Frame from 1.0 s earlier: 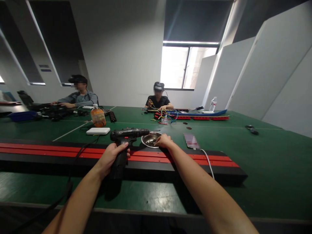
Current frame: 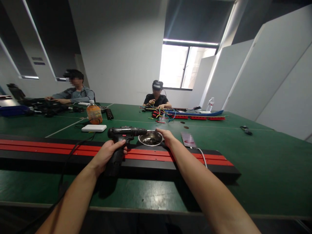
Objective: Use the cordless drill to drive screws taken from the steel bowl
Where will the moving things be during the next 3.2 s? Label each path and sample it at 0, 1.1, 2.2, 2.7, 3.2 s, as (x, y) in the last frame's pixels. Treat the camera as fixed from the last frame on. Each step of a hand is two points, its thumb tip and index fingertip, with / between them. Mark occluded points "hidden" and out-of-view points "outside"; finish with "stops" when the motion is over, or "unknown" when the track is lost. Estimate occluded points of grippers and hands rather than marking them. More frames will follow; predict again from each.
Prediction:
black cordless drill: (119, 135) (119, 134) (119, 134) (120, 129) (120, 123)
left hand: (127, 141)/(126, 145) (126, 141)/(126, 144) (126, 141)/(126, 144) (121, 140)/(119, 141) (117, 133)/(114, 133)

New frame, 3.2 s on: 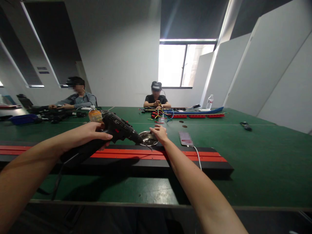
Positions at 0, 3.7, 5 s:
black cordless drill: (117, 127) (120, 120) (118, 135)
left hand: (114, 136)/(112, 136) (123, 130)/(118, 129) (125, 141)/(124, 143)
right hand: (150, 128)/(151, 132) (146, 145)/(151, 140) (148, 142)/(150, 141)

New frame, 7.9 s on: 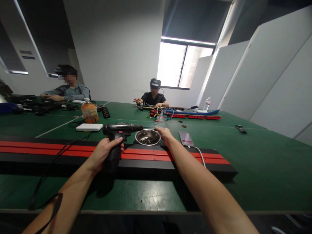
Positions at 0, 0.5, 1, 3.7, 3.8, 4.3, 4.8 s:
black cordless drill: (115, 131) (116, 131) (144, 121) (116, 132) stops
left hand: (124, 139)/(123, 143) (113, 140)/(112, 134) (140, 133)/(139, 117) (125, 139)/(123, 141) (126, 139)/(124, 142) stops
right hand: (154, 127)/(154, 130) (153, 130)/(153, 133) (150, 133)/(154, 136) unknown

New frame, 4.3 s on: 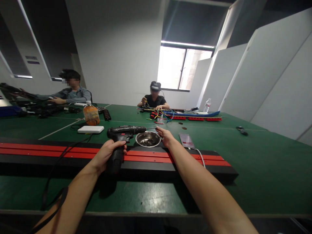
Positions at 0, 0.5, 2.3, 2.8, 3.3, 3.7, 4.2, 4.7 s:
black cordless drill: (119, 134) (119, 134) (132, 128) (141, 123) (155, 121) (155, 121) (132, 124) (113, 127)
left hand: (127, 142)/(125, 145) (128, 143)/(126, 145) (118, 126)/(121, 118) (128, 129)/(131, 123) (141, 124)/(142, 117) (143, 125)/(142, 117) unknown
right hand: (156, 127)/(155, 128) (155, 127)/(155, 129) (151, 133)/(153, 133) (151, 133)/(153, 134) unknown

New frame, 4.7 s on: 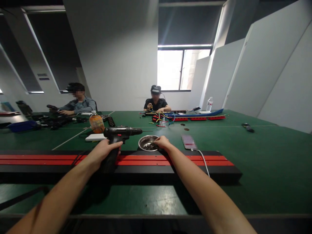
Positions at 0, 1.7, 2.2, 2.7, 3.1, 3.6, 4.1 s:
black cordless drill: (116, 135) (122, 140) (122, 139) (127, 136) (132, 133) (154, 127) (153, 126)
left hand: (124, 143)/(120, 147) (129, 148)/(127, 149) (130, 148)/(127, 150) unknown

